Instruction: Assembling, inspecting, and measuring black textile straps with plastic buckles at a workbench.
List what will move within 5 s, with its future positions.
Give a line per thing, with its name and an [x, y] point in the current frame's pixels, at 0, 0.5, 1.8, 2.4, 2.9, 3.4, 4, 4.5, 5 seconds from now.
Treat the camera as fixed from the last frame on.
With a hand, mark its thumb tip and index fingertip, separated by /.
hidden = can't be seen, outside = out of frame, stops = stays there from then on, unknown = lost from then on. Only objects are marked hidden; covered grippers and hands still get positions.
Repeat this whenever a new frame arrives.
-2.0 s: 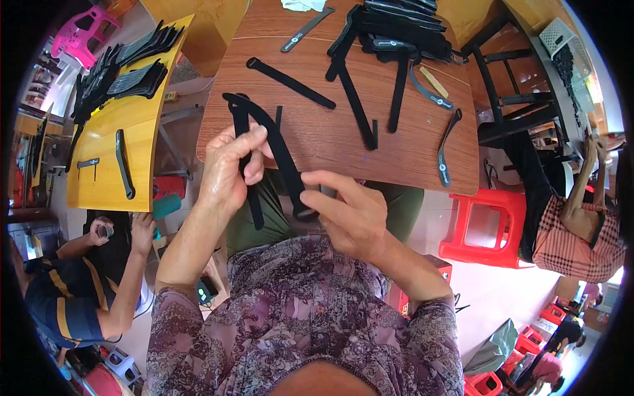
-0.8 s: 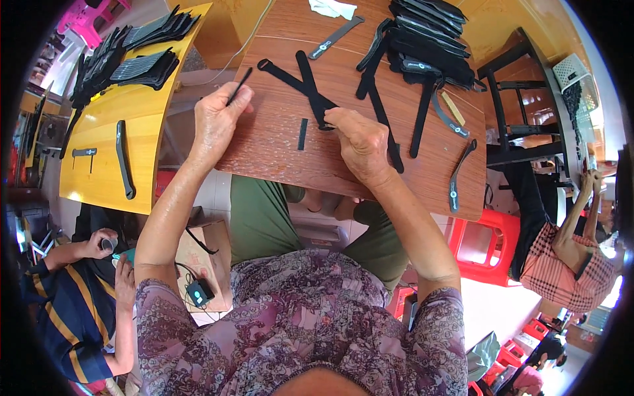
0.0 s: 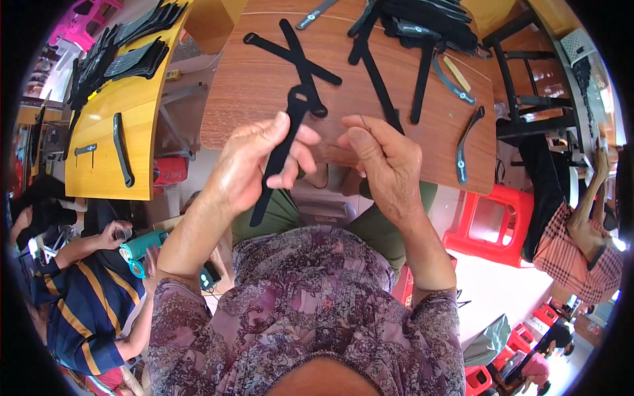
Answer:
wide black strap with gray logo side: [278, 158] [341, 172] [336, 196] [289, 209] [258, 180] [258, 167] [259, 164] [264, 159] [271, 154]
thin metal pick tool: [363, 122] [387, 157] hidden hidden hidden hidden hidden hidden hidden
left hand: [283, 112]/[311, 139] [322, 182]/[331, 179] [325, 218]/[318, 195] [297, 220]/[310, 213] [293, 199]/[297, 190] [298, 194]/[299, 180] [303, 189]/[301, 180] [310, 185]/[305, 178] [315, 180]/[309, 174]
right hand: [353, 133]/[350, 122] [355, 170]/[354, 158] [347, 199]/[345, 189] [331, 236]/[327, 222] [340, 227]/[337, 203] [338, 224]/[329, 202] [334, 222]/[322, 201] [338, 219]/[326, 198] [340, 214]/[328, 194]

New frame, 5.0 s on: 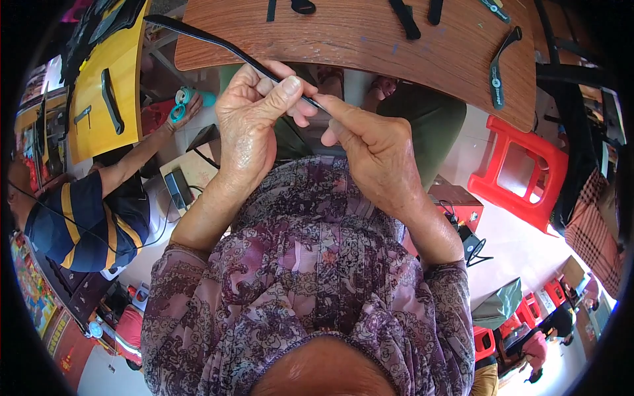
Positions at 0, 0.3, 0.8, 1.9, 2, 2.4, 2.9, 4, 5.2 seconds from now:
wide black strap with gray logo side: [238, 51] [239, 46] [235, 46] [215, 23] [215, 23] [205, 26] [209, 30] [230, 52] [236, 50]
left hand: [296, 77]/[292, 72] [299, 72]/[294, 70] [293, 71]/[288, 69] [298, 61]/[280, 53] [294, 60]/[281, 56] [294, 58]/[277, 56] [289, 48]/[276, 44] [286, 78]/[284, 55] [295, 94]/[290, 56]
right hand: [336, 122]/[318, 96] [337, 118]/[318, 92] [334, 119]/[311, 94] [326, 109]/[306, 87] [327, 108]/[306, 86] [320, 105]/[304, 94] [321, 99]/[305, 65] [321, 103]/[302, 75] [313, 100]/[301, 77]

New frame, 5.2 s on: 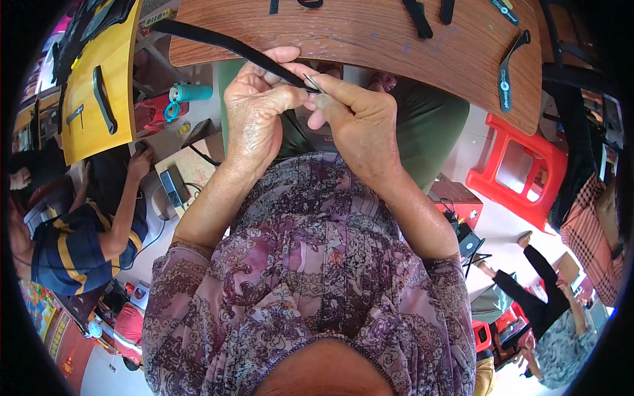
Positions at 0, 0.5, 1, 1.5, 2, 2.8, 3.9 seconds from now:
wide black strap with gray logo side: [236, 46] [237, 41] [248, 41] [255, 39] [245, 44] [225, 50] [254, 51]
thin metal pick tool: [314, 83] [308, 100] [309, 102] [311, 103] [311, 110] [284, 117] [280, 86]
left hand: [300, 93]/[294, 52] [302, 104]/[295, 60] [304, 116]/[306, 68] [299, 121]/[312, 69] [295, 116]/[304, 68] [280, 124]/[287, 86] [269, 123]/[280, 110]
right hand: [319, 100]/[306, 75] [319, 107]/[309, 102] [317, 115]/[327, 120] [313, 117]/[317, 113] [305, 113]/[311, 109] [290, 118]/[291, 114] [280, 110]/[278, 116]

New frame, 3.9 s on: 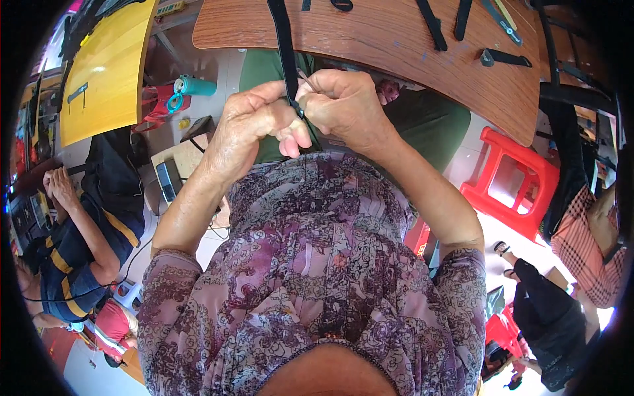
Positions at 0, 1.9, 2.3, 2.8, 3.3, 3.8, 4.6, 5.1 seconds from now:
wide black strap with gray logo side: [284, 42] [254, 44] [274, 45] [262, 62] [261, 81] [283, 139] [297, 125] [336, 159]
thin metal pick tool: [305, 79] [296, 105] [304, 99] [289, 117] [301, 129] [325, 120] [288, 169] [417, 149]
left hand: [291, 114]/[302, 102] [280, 106]/[294, 110] [287, 118]/[286, 127] [269, 121]/[267, 135] [269, 155]/[265, 163] [261, 170]/[261, 174] [282, 173]/[285, 175] [244, 184]/[243, 177]
right hand: [303, 102]/[300, 108] [296, 116]/[307, 117] [298, 122]/[309, 126] [274, 164]/[306, 140] [298, 147]/[319, 149] [327, 135]/[338, 145] [295, 182]/[307, 171] [412, 149]/[413, 140]

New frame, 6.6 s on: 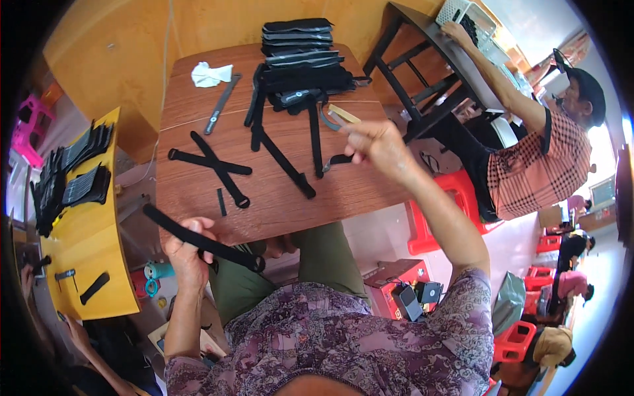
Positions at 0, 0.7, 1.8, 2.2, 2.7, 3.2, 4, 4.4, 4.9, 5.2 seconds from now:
wide black strap with gray logo side: [203, 241] [190, 242] [187, 231] [191, 237] [198, 234] [199, 234] [279, 232] [320, 207] [304, 238] [260, 256]
narrow black strap: hidden hidden [214, 257] [215, 257] [216, 256] [215, 255] [237, 216] [257, 275] [237, 256] [240, 253]
left hand: [194, 222]/[205, 223] [182, 221]/[192, 223] [174, 208]/[188, 212] [176, 210]/[196, 215] [185, 208]/[199, 214] [186, 212]/[203, 215] [254, 226]/[262, 234] [268, 280]/[269, 292] [281, 274]/[268, 242] [275, 266]/[269, 258]
right hand: [350, 139]/[340, 133] [357, 111]/[354, 106] [426, 275]/[402, 271] [320, 210]/[306, 196] [244, 200]/[230, 187] [240, 165]/[225, 156] [268, 237]/[261, 223] [336, 179]/[331, 177] [295, 246]/[298, 235] [277, 256]/[277, 241]

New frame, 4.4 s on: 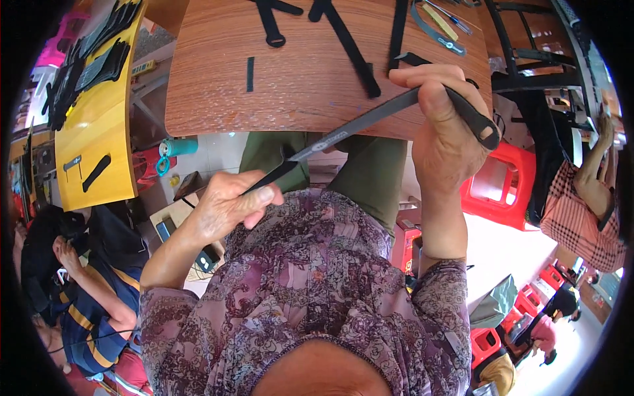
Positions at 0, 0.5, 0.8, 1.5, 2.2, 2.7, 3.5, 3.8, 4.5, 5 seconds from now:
wide black strap with gray logo side: [381, 112] [344, 148] [273, 157] [243, 138] [226, 130] [266, 132] [307, 141] [296, 140] [302, 104] [290, 86]
narrow black strap: [266, 180] [241, 150] [248, 146] [229, 148] [226, 137] [239, 178] [221, 135] [204, 130] [198, 110] [202, 90]
long black strap: [351, 48] [351, 48] [351, 48] [377, 41] [368, 32] stops
left hand: [277, 191]/[276, 205] [296, 188]/[291, 139] [292, 175]/[288, 161] [271, 162]/[270, 156] [232, 120]/[249, 128] [261, 138]/[248, 101] [238, 111]/[259, 98] [226, 111]/[232, 105] [239, 105]/[236, 101] [238, 89]/[238, 87]
right hand: [422, 79]/[413, 74] [327, 156]/[336, 141] [295, 164]/[301, 143] [350, 10]/[348, 5] [302, 134]/[297, 119] [347, 143]/[337, 138] [376, 160]/[365, 168] [370, 147]/[365, 162] [376, 102]/[371, 109] [365, 77]/[362, 84]

